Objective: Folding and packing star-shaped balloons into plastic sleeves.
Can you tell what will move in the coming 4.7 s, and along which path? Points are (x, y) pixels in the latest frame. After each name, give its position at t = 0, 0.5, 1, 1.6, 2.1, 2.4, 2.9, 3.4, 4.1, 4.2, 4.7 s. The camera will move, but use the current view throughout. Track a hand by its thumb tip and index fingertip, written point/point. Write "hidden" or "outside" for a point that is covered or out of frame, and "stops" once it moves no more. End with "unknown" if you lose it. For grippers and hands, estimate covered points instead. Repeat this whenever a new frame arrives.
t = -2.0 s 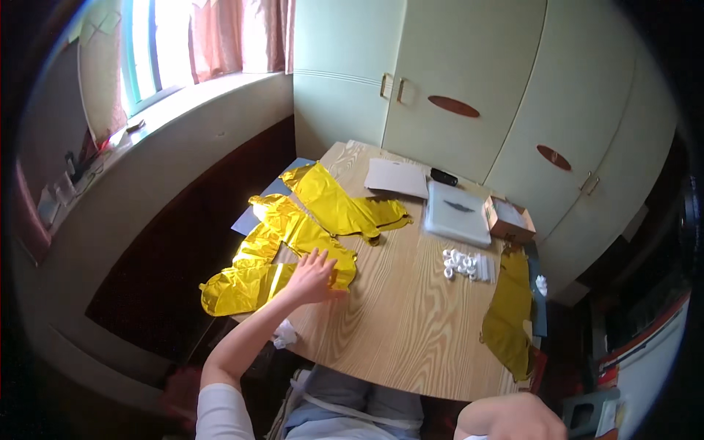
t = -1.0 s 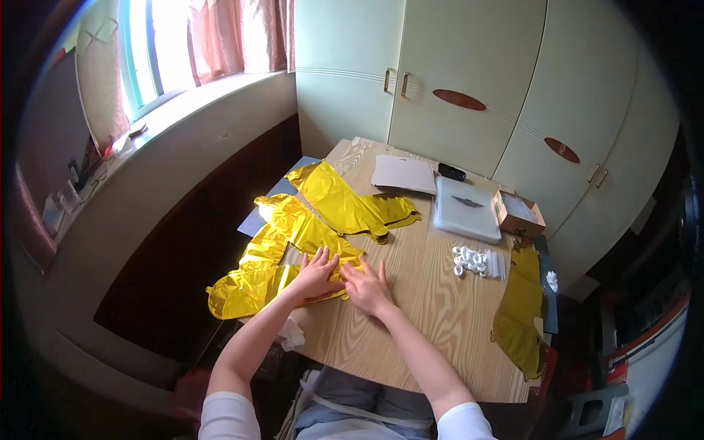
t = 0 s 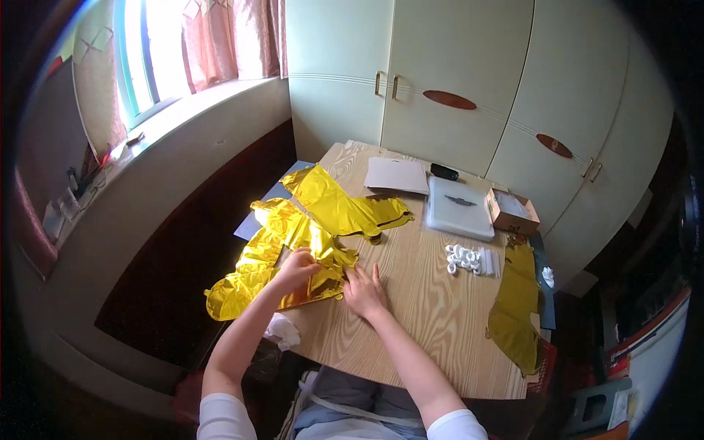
gold foil letter A balloon: (280, 251) (264, 261) (256, 255) (216, 238) (146, 242) (116, 236) (363, 360) (425, 333) (448, 309) (467, 306) (467, 306)
left hand: (321, 267)/(313, 265) (241, 229)/(249, 233) (220, 234)/(231, 241) (153, 224)/(152, 223) (98, 185)/(94, 183) (78, 143)/(76, 138) (345, 415)/(369, 419) (367, 198)/(359, 191) (408, 257)/(406, 237) (415, 278)/(416, 250) (412, 320)/(425, 284)
right hand: (345, 282)/(346, 266) (342, 285)/(339, 270) (343, 284)/(340, 269) (342, 285)/(341, 269) (341, 285)/(340, 269) (335, 286)/(335, 268) (333, 302)/(371, 244) (461, 328)/(460, 323) (487, 342)/(497, 335) (497, 333)/(510, 319) (497, 326)/(500, 319)

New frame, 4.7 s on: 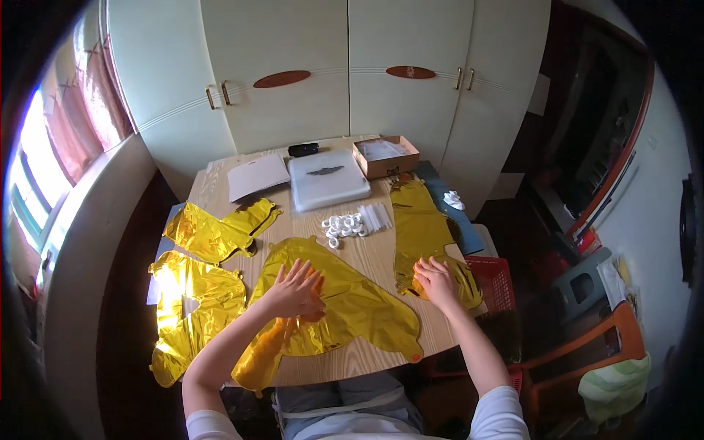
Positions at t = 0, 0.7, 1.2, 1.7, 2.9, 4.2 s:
gold foil balloon: (427, 242) (426, 237) (426, 240) (426, 244) (442, 255) (449, 284)
left hand: (320, 309)/(317, 270) (394, 291)/(400, 278) (394, 286)/(409, 268) (398, 286)/(401, 269) (428, 247)/(418, 220) (383, 267)/(381, 261)
right hand: (416, 275)/(417, 265) (416, 269)/(418, 266) (418, 277)/(418, 262) (428, 278)/(430, 275) (472, 229)/(466, 225) (380, 355)/(376, 348)

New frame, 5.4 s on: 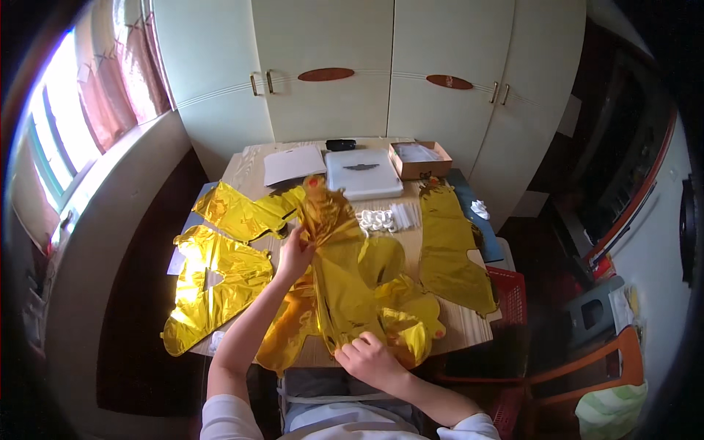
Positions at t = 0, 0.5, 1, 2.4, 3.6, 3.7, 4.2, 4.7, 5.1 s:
gold foil balloon: (347, 275) (349, 293) (348, 303) stops
left hand: (315, 245)/(309, 225) (304, 259)/(301, 237) (336, 302)/(336, 266) (270, 253)/(267, 234) (239, 238)/(241, 235) stops
right hand: (346, 359)/(350, 359) (382, 334)/(382, 311) (404, 329)/(407, 308) (337, 288)/(332, 263) (260, 232)/(262, 231) (259, 232)/(260, 229) (258, 235)/(258, 232) (262, 230)/(263, 228) (257, 226)/(264, 228)

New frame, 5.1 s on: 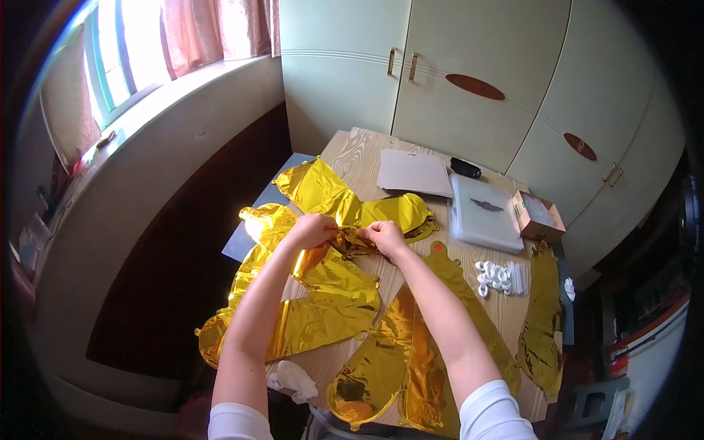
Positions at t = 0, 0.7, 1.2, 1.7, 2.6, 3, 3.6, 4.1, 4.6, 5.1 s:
gold foil balloon: (347, 207) (347, 204) (347, 205) (347, 192) (333, 170) (390, 253) (446, 283) (466, 281) (438, 348) (433, 345)
left hand: (334, 233)/(334, 228) (351, 234)/(335, 232) (338, 230)/(333, 227) (325, 184)/(324, 180) (337, 99)/(335, 93) (420, 232)/(425, 228) (453, 293)/(449, 281) (435, 251)/(439, 242) (406, 315)/(415, 308) (405, 318)/(416, 310)
right hand: (358, 231)/(364, 235) (358, 227)/(365, 225) (354, 244)/(354, 246) (353, 251)/(356, 230) (337, 270)/(401, 194) (377, 316)/(495, 222) (544, 300)/(545, 291) (572, 331)/(578, 326) (465, 429)/(463, 426) (452, 433)/(450, 430)

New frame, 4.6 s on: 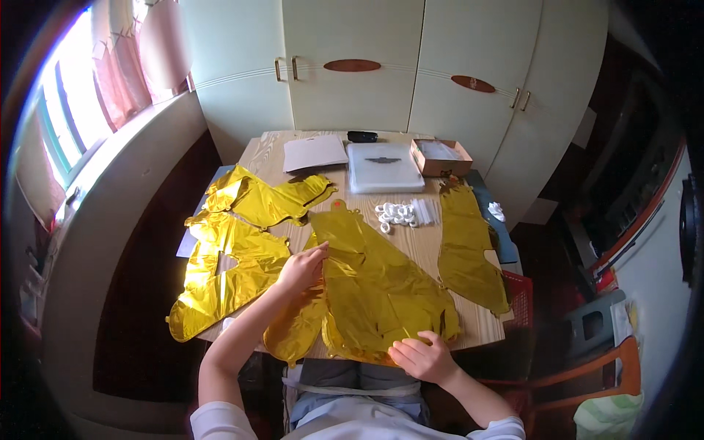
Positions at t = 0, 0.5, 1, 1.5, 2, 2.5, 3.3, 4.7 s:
gold foil balloon: (412, 302) (412, 302) (412, 302) (412, 302) (412, 302) (396, 292) (390, 298) (400, 317)
left hand: (319, 263)/(324, 255) (319, 266)/(328, 257) (358, 303)/(355, 266) (356, 307)/(355, 268) unknown
right hand: (400, 356)/(395, 352) (393, 364)/(387, 360) (390, 367)/(384, 362) (387, 374)/(383, 364) (384, 268)/(395, 250) (384, 262)/(397, 245) (385, 279)/(381, 264) (377, 294)/(371, 247)

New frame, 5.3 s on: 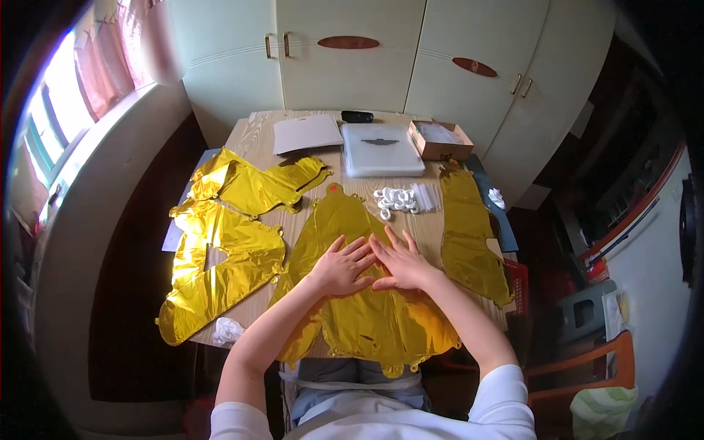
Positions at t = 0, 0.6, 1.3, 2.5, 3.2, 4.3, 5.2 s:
gold foil balloon: (405, 313) (405, 313) (407, 317) (388, 294) (388, 294) (388, 294) (387, 323)
right hand: (373, 286)/(372, 237) (417, 357)/(415, 326) (435, 347)/(441, 346) (391, 342)/(390, 316) (386, 339)/(387, 307) (432, 357)/(434, 360) (385, 369)/(387, 362)

